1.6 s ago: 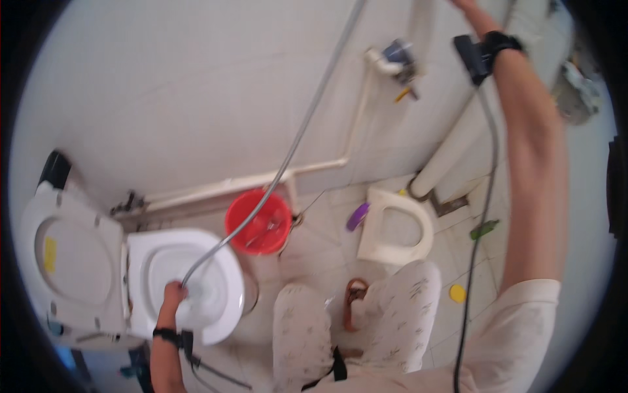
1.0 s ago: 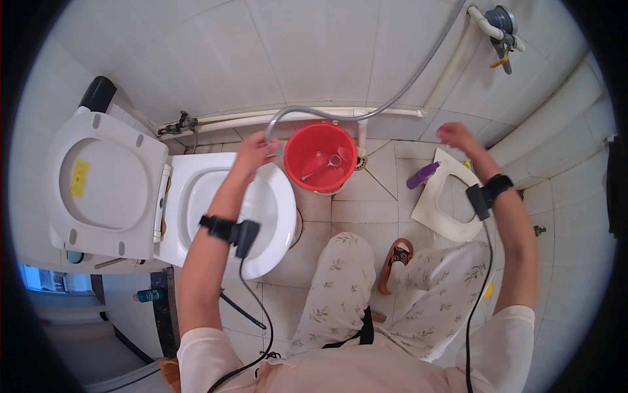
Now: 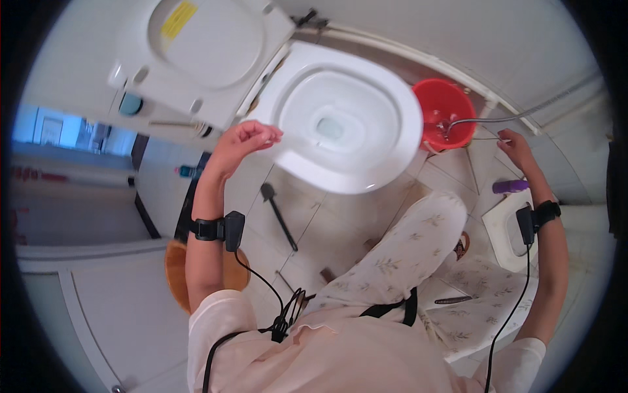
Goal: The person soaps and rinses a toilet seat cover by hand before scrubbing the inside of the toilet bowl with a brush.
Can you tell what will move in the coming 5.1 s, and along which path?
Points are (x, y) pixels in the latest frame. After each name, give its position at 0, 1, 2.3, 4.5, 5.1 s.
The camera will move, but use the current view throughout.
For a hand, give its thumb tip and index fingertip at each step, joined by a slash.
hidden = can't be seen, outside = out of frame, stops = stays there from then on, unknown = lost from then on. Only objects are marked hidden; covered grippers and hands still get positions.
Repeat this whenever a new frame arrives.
dark toilet brush with grey head: (279, 214) (287, 208) (258, 219) (343, 116) (317, 117)
left hand: (271, 135)/(274, 138) (300, 230)/(294, 227) (262, 223)/(264, 226) (293, 138)/(283, 146) (290, 133)/(280, 142)
right hand: (497, 143)/(498, 133) (531, 152)/(530, 142) (550, 161)/(550, 162) (367, 119)/(364, 115) (346, 135)/(340, 125)

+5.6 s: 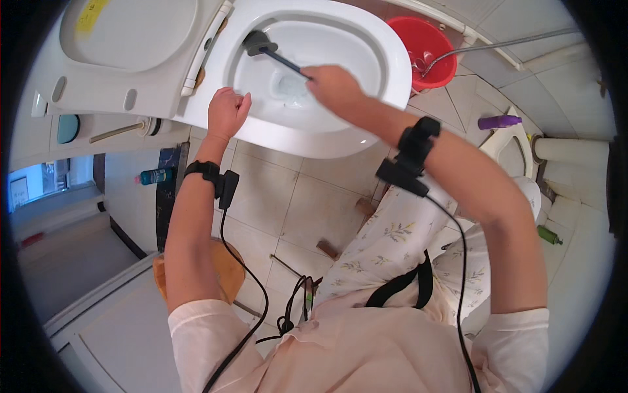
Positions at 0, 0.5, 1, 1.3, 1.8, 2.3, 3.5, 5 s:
dark toilet brush with grey head: (285, 62) (316, 38) (300, 54) (288, 65) (281, 73) (282, 84) (277, 66) (302, 60)
left hand: (249, 95)/(239, 107) (247, 93)/(238, 105) (248, 94)/(239, 107) (247, 93)/(239, 106) (246, 92)/(234, 105) (235, 88)/(228, 106) stops
right hand: (311, 80)/(306, 75) (352, 48)/(353, 40) (324, 77)/(331, 79) (295, 89)/(299, 93) (300, 93)/(300, 88) (296, 95)/(294, 94) (277, 89)/(277, 88) (328, 83)/(325, 81)

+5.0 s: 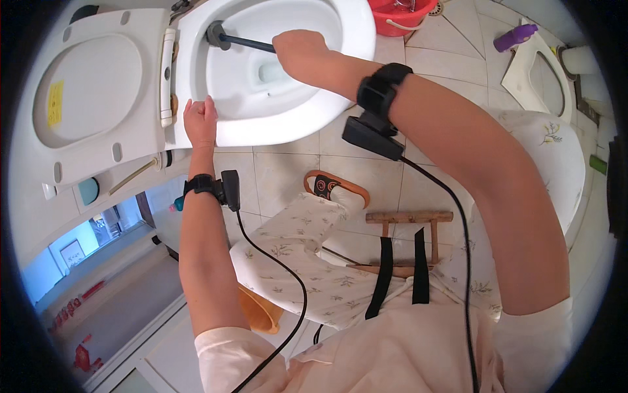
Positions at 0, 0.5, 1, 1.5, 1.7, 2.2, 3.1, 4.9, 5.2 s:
dark toilet brush with grey head: (253, 44) (249, 32) (257, 39) (260, 37) (253, 45) (255, 41) (245, 64) (237, 57) (243, 62)
left hand: (210, 96)/(212, 116) (209, 96)/(212, 114) (211, 94)/(212, 112) (211, 96)/(213, 114) (208, 99)/(210, 117) (208, 97)/(211, 116) (200, 107)/(187, 89) stops
right hand: (290, 54)/(289, 54) (296, 35)/(290, 29) (294, 47)/(298, 53) (283, 51)/(296, 56) (274, 54)/(289, 54) (270, 57)/(288, 58) (272, 71)/(270, 70) (241, 76)/(251, 88) (268, 66)/(269, 71)

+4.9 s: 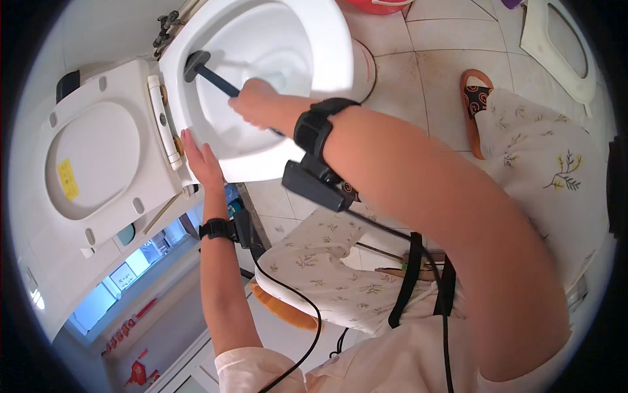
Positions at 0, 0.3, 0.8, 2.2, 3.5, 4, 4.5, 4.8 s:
dark toilet brush with grey head: (224, 85) (230, 91) (229, 71) (228, 63) (244, 55) (277, 57) (271, 50) (267, 53)
left hand: (204, 146)/(187, 130) (205, 142)/(190, 127) (205, 141)/(189, 126) (203, 142)/(189, 128) (216, 160)/(220, 151) (207, 160)/(211, 160) (187, 101)/(191, 95) (208, 84)/(211, 81)
right hand: (233, 103)/(247, 112) (255, 88)/(259, 91) (247, 80)/(258, 78) (240, 74)/(261, 77) (259, 31)/(265, 32) (264, 29)/(271, 31) (274, 29)/(283, 31) (277, 25)/(284, 26)

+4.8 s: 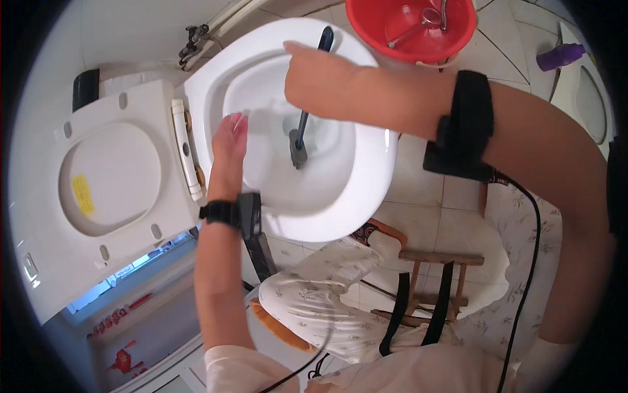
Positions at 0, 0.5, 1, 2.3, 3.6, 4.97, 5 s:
left hand: (235, 118)/(239, 113) (227, 113)/(217, 89) (219, 111)/(217, 84) (209, 120)/(209, 96) (216, 93)/(206, 84) (217, 90)/(201, 78) (218, 89)/(201, 77)

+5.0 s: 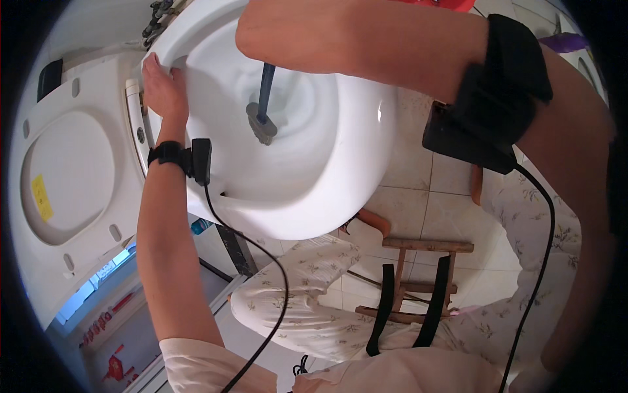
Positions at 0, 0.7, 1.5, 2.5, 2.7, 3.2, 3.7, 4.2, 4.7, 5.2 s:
dark toilet brush with grey head: hidden hidden (277, 68) (283, 52) (250, 61) (246, 107) (249, 89) (203, 114) (198, 117) (210, 117)
left hand: (175, 66)/(156, 54) (172, 71)/(155, 54) (183, 137)/(161, 111) (224, 166)/(225, 169) (211, 150)/(217, 165) (205, 157)/(212, 166) (205, 155)/(212, 163) (205, 156)/(213, 164) (205, 160)/(209, 170) (204, 158)/(209, 167)

